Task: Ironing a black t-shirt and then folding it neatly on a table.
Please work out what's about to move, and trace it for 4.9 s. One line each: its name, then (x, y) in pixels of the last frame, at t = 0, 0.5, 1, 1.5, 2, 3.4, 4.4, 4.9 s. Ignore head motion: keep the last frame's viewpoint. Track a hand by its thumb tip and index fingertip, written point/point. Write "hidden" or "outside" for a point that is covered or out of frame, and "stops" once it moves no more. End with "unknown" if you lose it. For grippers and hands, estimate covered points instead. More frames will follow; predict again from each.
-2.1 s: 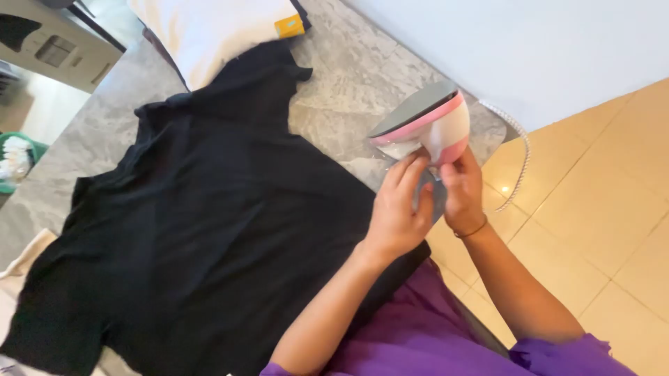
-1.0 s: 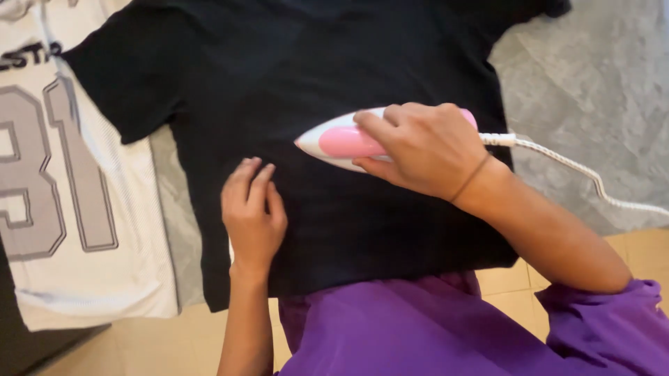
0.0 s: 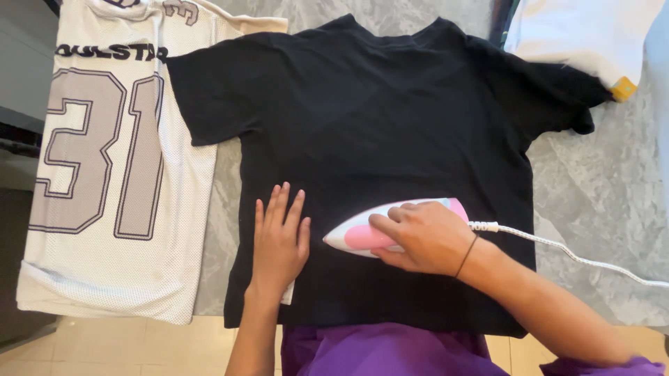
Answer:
pink and white iron: (397, 228) (387, 224) (374, 219) (359, 233) (340, 227) (318, 237) (462, 264) (497, 275)
left hand: (308, 219)/(304, 192) (261, 226)/(263, 200) (233, 226)/(231, 199) (237, 228)/(236, 201) (240, 230)/(239, 202) (253, 264)/(247, 236) (300, 255)/(292, 222) (365, 267)/(358, 226)
right hand: (375, 252)/(374, 222) (371, 246)/(366, 215) (354, 231)/(358, 205) (334, 248)/(335, 216) (316, 245)/(315, 212) (300, 265)/(290, 233) (452, 307)/(430, 278) (480, 317)/(463, 289)

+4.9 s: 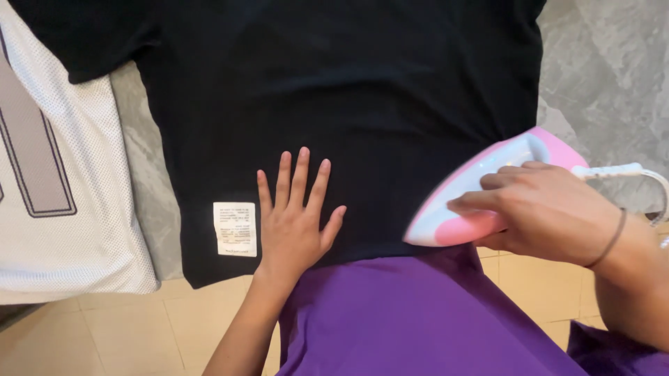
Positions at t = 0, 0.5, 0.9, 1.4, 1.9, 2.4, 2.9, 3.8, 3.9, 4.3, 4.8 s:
pink and white iron: (495, 191) (433, 151) (457, 126) (464, 101) (512, 87) (396, 100) (384, 96) (326, 89) (323, 69) (299, 68) (274, 90)
left hand: (344, 205)/(328, 161) (363, 198)/(337, 141) (368, 194)/(339, 141) (356, 151)/(330, 90) (354, 148)/(329, 89) (331, 138)/(283, 85) (288, 135)/(245, 95) (248, 129)/(186, 96) (248, 130)/(187, 97) (248, 128)/(182, 98) (249, 131)/(163, 98)
right hand: (476, 240)/(457, 211) (401, 166)/(404, 124) (428, 133)/(456, 87) (442, 98)/(476, 61) (503, 60)/(548, 57) (375, 103)/(384, 56) (361, 116)/(355, 73) (296, 96)/(293, 56) (291, 65)/(298, 25) (261, 66)/(263, 25) (242, 103)/(229, 61)

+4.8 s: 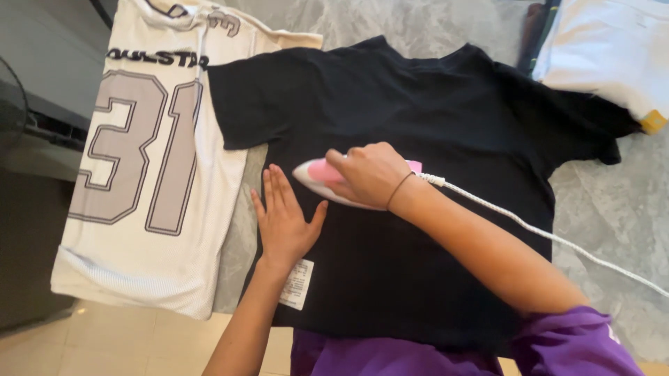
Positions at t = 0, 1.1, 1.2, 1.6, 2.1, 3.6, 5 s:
pink and white iron: (355, 181) (337, 178) (335, 196) (367, 169) (378, 159) (386, 104) (435, 135)
left hand: (327, 205)/(278, 169) (279, 198)/(251, 169) (282, 198)/(255, 169) (310, 199)/(291, 172) (307, 196)/(291, 170) (334, 135)/(305, 107) (346, 141)/(304, 107)
right hand: (331, 184)/(331, 156) (309, 177)/(316, 151) (310, 206)/(308, 179) (344, 160)/(353, 135) (355, 151)/(365, 125) (369, 78)/(392, 70) (419, 112)/(445, 101)

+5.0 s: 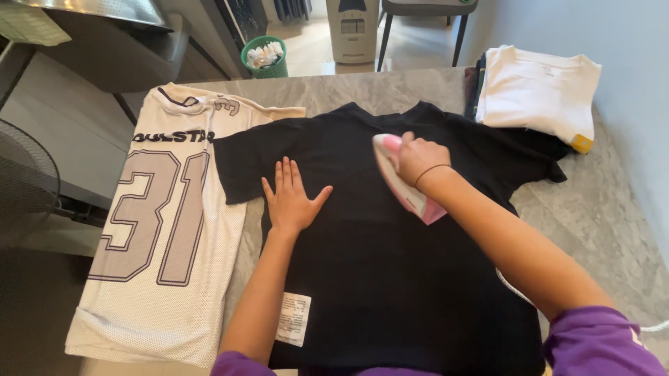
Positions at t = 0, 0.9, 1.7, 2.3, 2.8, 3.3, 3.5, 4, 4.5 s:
pink and white iron: (407, 175) (436, 182) (463, 169) (452, 225) (465, 198) (436, 212) (429, 228) (456, 219) (470, 201)
left hand: (331, 189)/(294, 165) (381, 163)/(373, 141) (380, 162)/(371, 137) (381, 164)/(371, 139) (376, 159)/(367, 135) (374, 257)/(372, 236) (367, 294)/(351, 256) (367, 297)/(356, 262) (427, 327)/(439, 287)
right hand: (390, 159)/(411, 148) (423, 165)/(427, 141) (451, 150)/(458, 128) (432, 222)/(417, 199) (452, 198)/(434, 173) (421, 216)/(405, 190) (416, 241)/(401, 216) (441, 211)/(461, 189) (464, 186)/(477, 160)

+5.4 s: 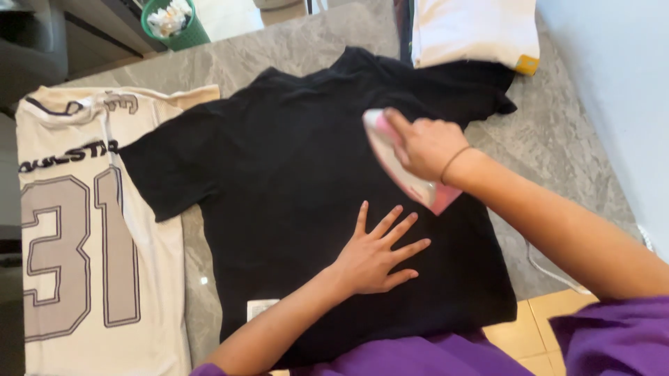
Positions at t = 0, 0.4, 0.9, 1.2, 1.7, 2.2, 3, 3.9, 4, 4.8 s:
pink and white iron: (409, 159) (407, 167) (410, 139) (400, 128) (384, 130) (379, 132) (397, 173) (417, 207) (419, 200) (450, 228)
left hand: (416, 274)/(428, 243) (342, 112)/(342, 88) (338, 109)/(332, 85) (331, 107)/(331, 86) (326, 107)/(329, 87) (324, 106)/(328, 87) (341, 114)/(328, 87) (375, 184)/(374, 155) stops
right hand: (395, 145)/(389, 115) (390, 152)/(384, 124) (398, 112)/(407, 88) (385, 99)/(389, 78) (369, 114)/(375, 92) (359, 123)/(359, 98) (380, 184)/(382, 162) (398, 225)/(410, 214) (393, 213)/(416, 208) (425, 234)/(456, 236)

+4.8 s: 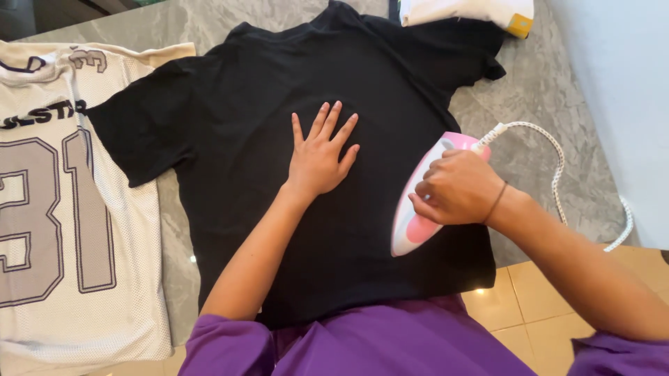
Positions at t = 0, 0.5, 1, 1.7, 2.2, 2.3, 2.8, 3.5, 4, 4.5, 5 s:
pink and white iron: (434, 192) (422, 197) (369, 202) (321, 233) (303, 245) (293, 231) (328, 248) (415, 254) (412, 242) (445, 226) (456, 203)
left hand: (357, 147)/(357, 116) (349, 140)/(348, 112) (226, 210)/(219, 187) (189, 253)/(186, 226) (197, 262)/(190, 232) (206, 259)/(203, 231) (207, 261)/(206, 229) (287, 251)/(282, 223) (342, 266)/(339, 234) (349, 270)/(338, 230) (465, 250)/(460, 257)
right hand: (408, 199)/(439, 200) (390, 197)/(418, 199) (362, 231)/(347, 199) (317, 257)/(302, 228) (296, 262)/(293, 233) (288, 245)/(288, 214) (321, 280)/(317, 254) (408, 296)/(388, 259) (392, 273)/(397, 242) (427, 234)/(452, 218) (458, 220)/(475, 196)

